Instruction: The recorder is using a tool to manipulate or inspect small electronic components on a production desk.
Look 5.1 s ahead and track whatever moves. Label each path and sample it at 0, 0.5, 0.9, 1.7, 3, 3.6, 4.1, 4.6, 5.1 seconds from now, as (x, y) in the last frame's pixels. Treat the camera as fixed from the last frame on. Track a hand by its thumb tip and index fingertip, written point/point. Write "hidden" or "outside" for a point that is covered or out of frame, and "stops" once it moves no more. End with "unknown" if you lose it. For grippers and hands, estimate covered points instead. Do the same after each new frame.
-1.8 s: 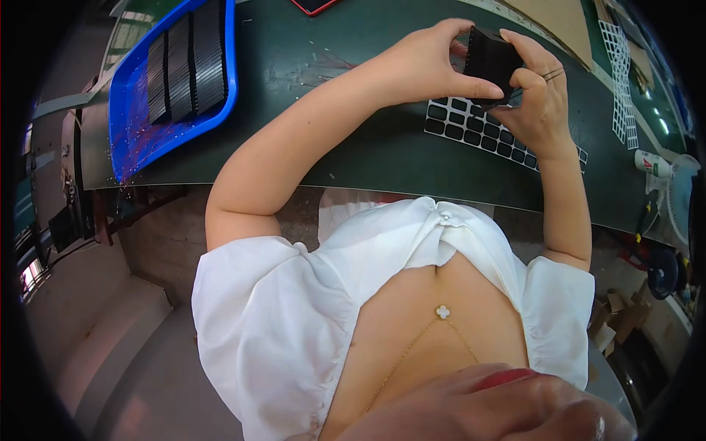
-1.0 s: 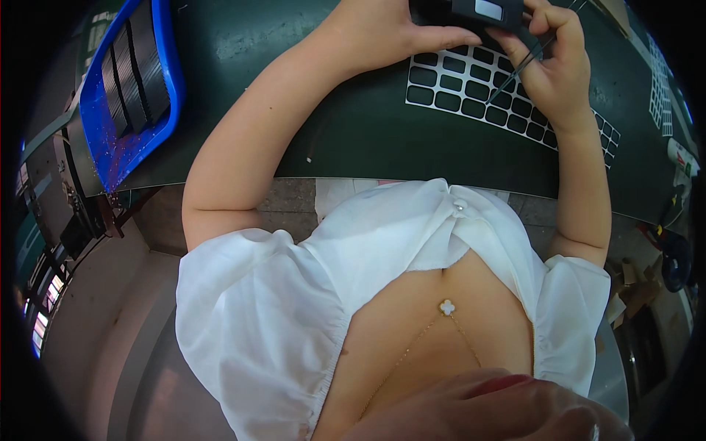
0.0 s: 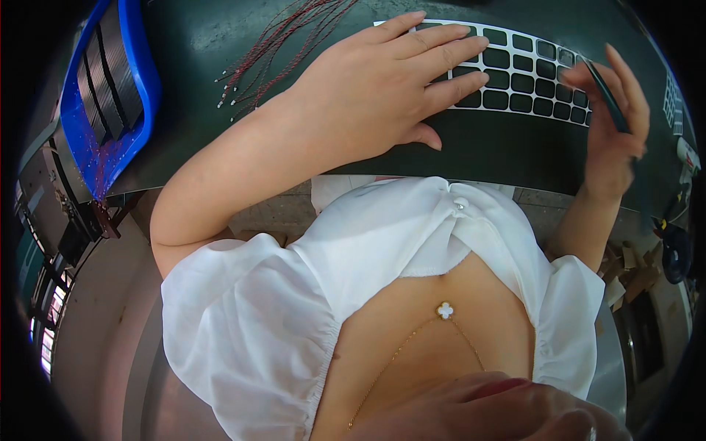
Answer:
teal tweezers: (610, 105) (585, 97) (580, 90) (578, 99) (595, 4) (596, 3) (596, 5) (597, 7) (603, 9)
white sheet of black gasket stickers: (502, 68) (505, 73) (504, 70) (503, 71) (494, 93) stops
left hand: (457, 98)/(483, 58) (473, 121)/(495, 82) (474, 115)/(498, 79) (472, 106)/(496, 73) outside unknown
right hand: (598, 105)/(589, 90) (557, 79)/(559, 74) (552, 70)/(554, 70) (568, 85)/(566, 77) (608, 5)/outside unknown

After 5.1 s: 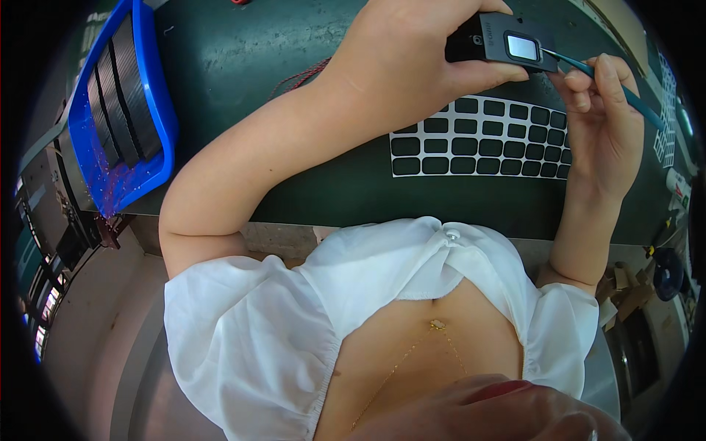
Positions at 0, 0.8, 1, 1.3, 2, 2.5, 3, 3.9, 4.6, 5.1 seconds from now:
teal tweezers: (609, 82) (629, 131) (633, 143) (627, 152) (655, 178) (613, 149) (592, 160) (559, 175) (562, 177) (551, 192)
stack of black wired panels: (485, 46) (501, 62) (494, 69) (488, 68) (505, 68) (487, 54) (499, 59) (520, 69) stops
black panel with small window: (522, 47) (523, 58) (515, 63) (513, 60) (521, 58) (574, 54) (574, 51) stops
black panel with small window: hidden hidden hidden hidden hidden (520, 55) hidden hidden (540, 59) (540, 59)
left hand: (499, 71)/(502, 31) (503, 73)/(550, 36) (498, 79)/(548, 48) (498, 79)/(540, 30) (506, 83)/(554, 44) (485, 76)/(483, 36) (473, 181)/(499, 152) (426, 162)/(455, 142) (419, 165)/(449, 144) (422, 155)/(452, 135)
right hand: (608, 65)/(591, 49) (624, 108)/(612, 98) (631, 121)/(620, 111) (632, 116)/(625, 109) (615, 58)/(621, 57) (593, 33)/(609, 36) (622, 103)/(620, 93) (537, 164)/(544, 157) (552, 181)/(558, 173) (547, 189)/(555, 182)

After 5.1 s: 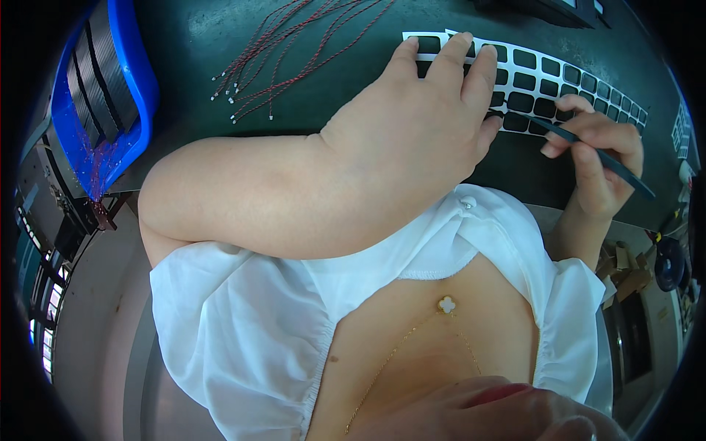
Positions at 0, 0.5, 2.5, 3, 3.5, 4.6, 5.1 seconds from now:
teal tweezers: (585, 147) (636, 50) (630, 41) (633, 44) (642, 57) (632, 84) hidden
stack of black wired panels: (546, 10) (546, 10) outside outside outside outside outside
black panel with small window: (568, 3) (568, 3) outside outside outside outside hidden
left hand: (438, 97)/(472, 76) (517, 38)/outside (525, 3)/outside (525, 6)/outside (518, 18)/outside (532, 18)/outside (517, 9)/outside
right hand: (580, 144)/(589, 136) (651, 67)/(646, 60) unknown

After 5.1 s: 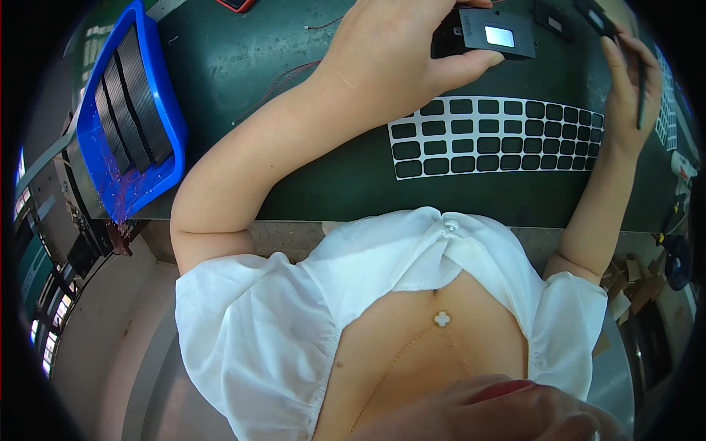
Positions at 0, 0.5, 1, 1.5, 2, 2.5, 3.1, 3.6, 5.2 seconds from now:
teal tweezers: (642, 88) (592, 123) (517, 169) (495, 174) (493, 166) (512, 170) (505, 196) (591, 75) (589, 68)
white sheet of black gasket stickers: (499, 136) (499, 136) (485, 132) (486, 133) (491, 124) (496, 124) (486, 128) (484, 144) (484, 144)
black panel with small window: (596, 18) (538, 22) stops
left hand: (466, 57)/(468, 14) (455, 71)/(481, 40) (420, 114)/(415, 105) (431, 107)/(417, 103) (431, 103)/(423, 99) (436, 108)/(431, 106) (433, 106)/(419, 102) (457, 85)/(447, 45) (466, 70)/(468, 33)

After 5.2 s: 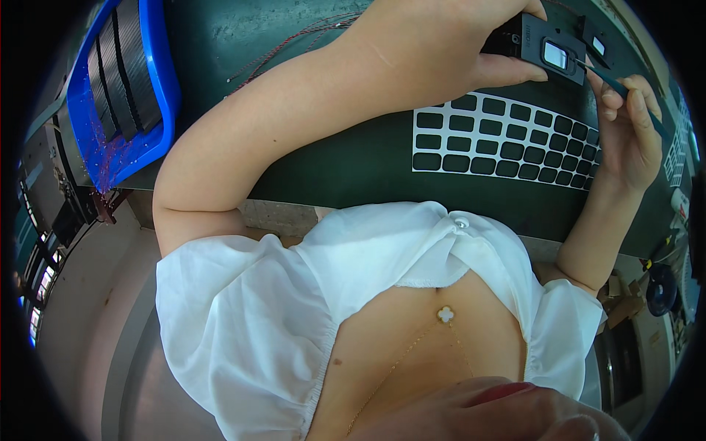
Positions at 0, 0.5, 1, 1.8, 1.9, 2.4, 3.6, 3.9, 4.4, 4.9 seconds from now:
teal tweezers: (629, 95) (629, 92) (628, 94) (632, 109) (631, 112) (658, 107) hidden (532, 213) (513, 198) (511, 197)
white sheet of black gasket stickers: (513, 140) (513, 140) (513, 140) (513, 140) (513, 140) (513, 140) (513, 140) (500, 147) (506, 148) (513, 138)
stack of black wired panels: (524, 47) (522, 45) (523, 46) (543, 64) (540, 63) (530, 30) (526, 48) stops
black panel with small window: (555, 55) (554, 53) (555, 54) (556, 60) (555, 60) (547, 39) (599, 44) stops
left hand: (518, 65)/(532, 31) (519, 70)/(530, 32) (516, 69)/(529, 32) (517, 78)/(558, 47) (513, 75)/(554, 49) (514, 79)/(548, 49) (491, 90)/(513, 59) (450, 123)/(468, 96) (433, 122)/(443, 103) (446, 103)/(449, 89)
right hand: (639, 99)/(621, 75) (638, 96)/(619, 73) (639, 99)/(619, 75) (640, 111)/(624, 93) (640, 114)/(624, 97) (669, 129)/(658, 97) unknown

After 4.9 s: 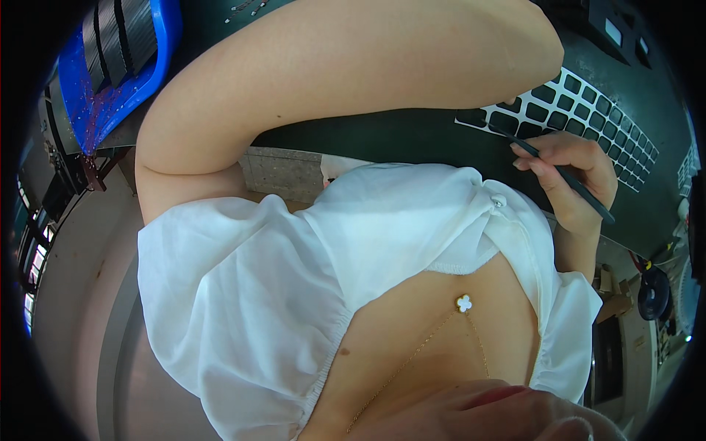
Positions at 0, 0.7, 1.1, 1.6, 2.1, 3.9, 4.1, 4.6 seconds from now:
teal tweezers: (557, 169) (575, 160) (565, 158) (597, 194) hidden hidden hidden hidden
white sheet of black gasket stickers: (560, 110) (554, 104) (559, 108) (556, 109) (563, 129) stops
stack of black wired panels: (590, 29) (590, 29) (590, 29) (590, 29) (590, 29) (577, 36) stops
left hand: (496, 61)/(498, 49) (483, 62)/(478, 50) (472, 62)/(463, 52) (499, 65)/(488, 53) (568, 62)/(568, 21) (564, 58)/(583, 30) (566, 57)/(586, 28) (570, 57)/(589, 27)
right hand: (530, 165)/(546, 156) (564, 168)/(581, 154) (535, 152)/(550, 143) (585, 205)/(604, 195) unknown

